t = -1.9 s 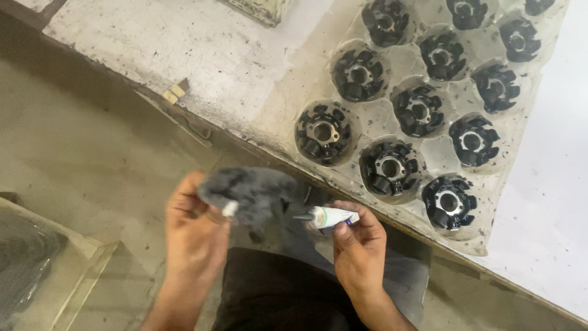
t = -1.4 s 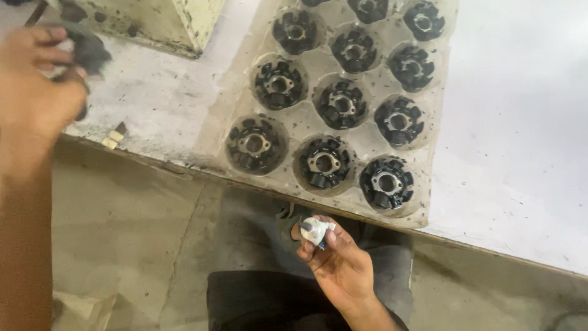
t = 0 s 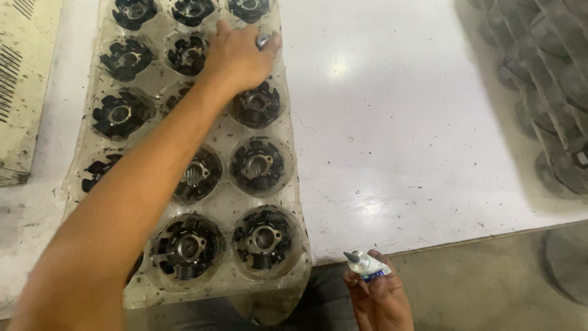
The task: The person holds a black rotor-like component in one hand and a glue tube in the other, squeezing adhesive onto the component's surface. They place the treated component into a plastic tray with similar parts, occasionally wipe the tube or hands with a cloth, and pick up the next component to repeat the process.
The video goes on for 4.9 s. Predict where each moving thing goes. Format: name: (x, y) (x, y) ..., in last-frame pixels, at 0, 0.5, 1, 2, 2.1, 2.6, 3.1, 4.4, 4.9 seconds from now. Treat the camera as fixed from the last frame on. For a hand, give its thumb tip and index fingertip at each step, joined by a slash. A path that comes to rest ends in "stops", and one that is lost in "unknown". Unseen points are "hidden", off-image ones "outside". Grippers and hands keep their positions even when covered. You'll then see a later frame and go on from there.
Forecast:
white and blue glue tube: (368, 267) (354, 281) outside outside outside outside outside (378, 250) (375, 228)
black rotor-like component: (258, 48) (211, 292) outside outside outside (191, 330) (221, 314) (227, 122) (261, 50)
left hand: (275, 47)/(254, 45) outside/(192, 259) outside/(177, 312) outside/(192, 314) outside/(192, 313) outside/(170, 302) (161, 311)/(198, 282) (192, 100)/(214, 99) (250, 24)/(247, 15)
right hand: (383, 275)/(371, 255) (364, 291)/(367, 268) outside outside outside outside outside (399, 258)/(386, 238) (384, 234)/(389, 226)

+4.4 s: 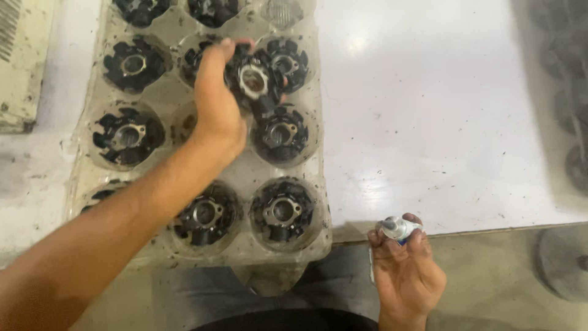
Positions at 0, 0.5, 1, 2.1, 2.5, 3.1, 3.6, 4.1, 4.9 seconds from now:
white and blue glue tube: (401, 229) (395, 208) (391, 205) (332, 270) outside outside outside outside outside
black rotor-like component: (254, 81) (289, 6) (284, 4) stops
black rotor-like component: hidden hidden hidden outside outside outside outside outside (234, 327)
left hand: (221, 51)/(244, 52) outside unknown
right hand: (423, 238)/(410, 218) (405, 213)/(411, 206) (394, 212)/(407, 208) (354, 280)/(336, 264) outside outside outside outside outside

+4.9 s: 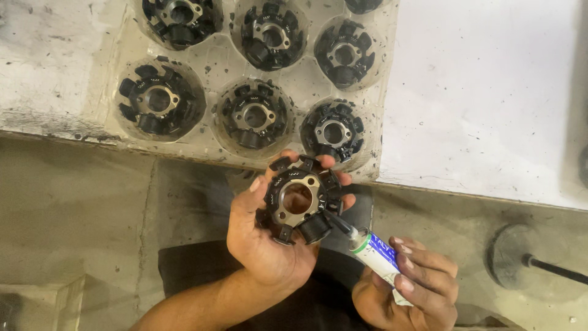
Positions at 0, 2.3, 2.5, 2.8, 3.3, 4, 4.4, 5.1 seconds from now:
white and blue glue tube: (380, 260) (413, 148) (416, 145) (430, 143) (381, 209) (362, 247) stops
black rotor-like component: (298, 199) hidden hidden outside outside hidden hidden hidden
black rotor-like component: hidden hidden outside outside (271, 138) (289, 194) (297, 193) (298, 177)
right hand: (379, 262)/(406, 277) (417, 156)/(432, 155) (420, 152)/(433, 153) (433, 154)/(446, 150) (386, 216)/(406, 210) (372, 242)/(388, 257) (368, 246)/(389, 255) (361, 246)/(384, 256)

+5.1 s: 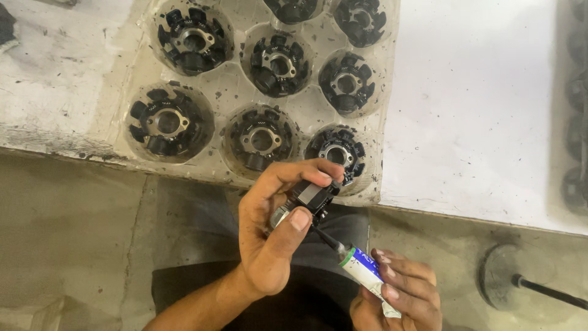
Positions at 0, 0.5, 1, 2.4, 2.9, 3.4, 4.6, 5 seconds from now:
white and blue glue tube: (367, 274) (386, 277) (386, 278) (399, 207) (386, 218) (407, 186) (368, 305) (364, 312)
black rotor-like component: (305, 206) (305, 215) (314, 217) hidden hidden hidden hidden hidden
black rotor-like component: hidden hidden hidden hidden hidden hidden (324, 269) (308, 284)
left hand: (302, 213)/(319, 185) (262, 201)/(300, 170) (274, 196)/(312, 179) unknown
right hand: (366, 275)/(389, 286) (395, 282)/(418, 290) (390, 289)/(414, 294) (415, 207)/(419, 206) (404, 213)/(392, 208) (412, 193)/(425, 197) (369, 307)/(394, 319) (358, 311)/(387, 328)

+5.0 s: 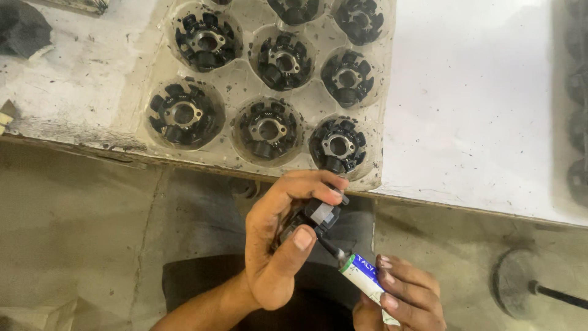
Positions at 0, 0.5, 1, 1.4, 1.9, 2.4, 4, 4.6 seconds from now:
white and blue glue tube: (367, 281) (369, 280) (383, 275) (379, 272) (375, 274) (364, 280) (418, 166) (349, 223)
black rotor-like component: (311, 222) (312, 210) (300, 208) (301, 212) (300, 212) (291, 214) hidden hidden
left hand: (306, 231)/(327, 199) (301, 211)/(325, 186) (262, 193)/(294, 164) (268, 198)/(297, 170) (268, 192)/(301, 173) (260, 189)/(299, 174) outside (346, 262)/(333, 211)
right hand: (361, 281)/(389, 295) (365, 278)/(390, 292) (380, 267)/(407, 280) (380, 263)/(407, 276) (371, 264)/(400, 279) (363, 272)/(390, 284) (429, 158)/(441, 161) (375, 234)/(381, 223)

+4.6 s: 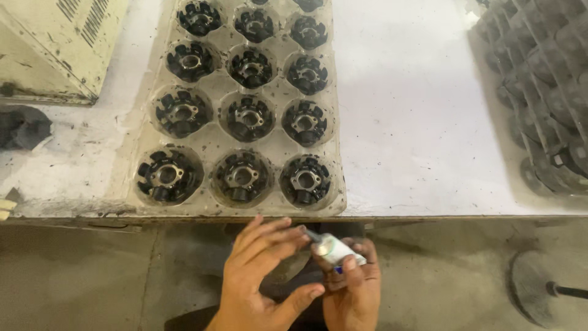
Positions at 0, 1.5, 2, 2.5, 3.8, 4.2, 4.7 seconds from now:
white and blue glue tube: (338, 252) (38, 160) (38, 160) (38, 160) (38, 160) hidden hidden
black rotor-like component: (308, 33) (308, 33) (318, 32) (318, 17) (473, 5) outside outside
black rotor-like component: (309, 3) (309, 3) outside outside outside outside outside
clear plastic tray of components: (251, 69) (260, 83) (265, 96) (264, 76) (372, 5) outside outside
left hand: (317, 283)/(301, 239) (77, 226)/(61, 230) (219, 235)/(199, 231) (250, 205)/(230, 206) outside outside outside
right hand: (351, 255)/(356, 245) outside outside outside outside outside outside

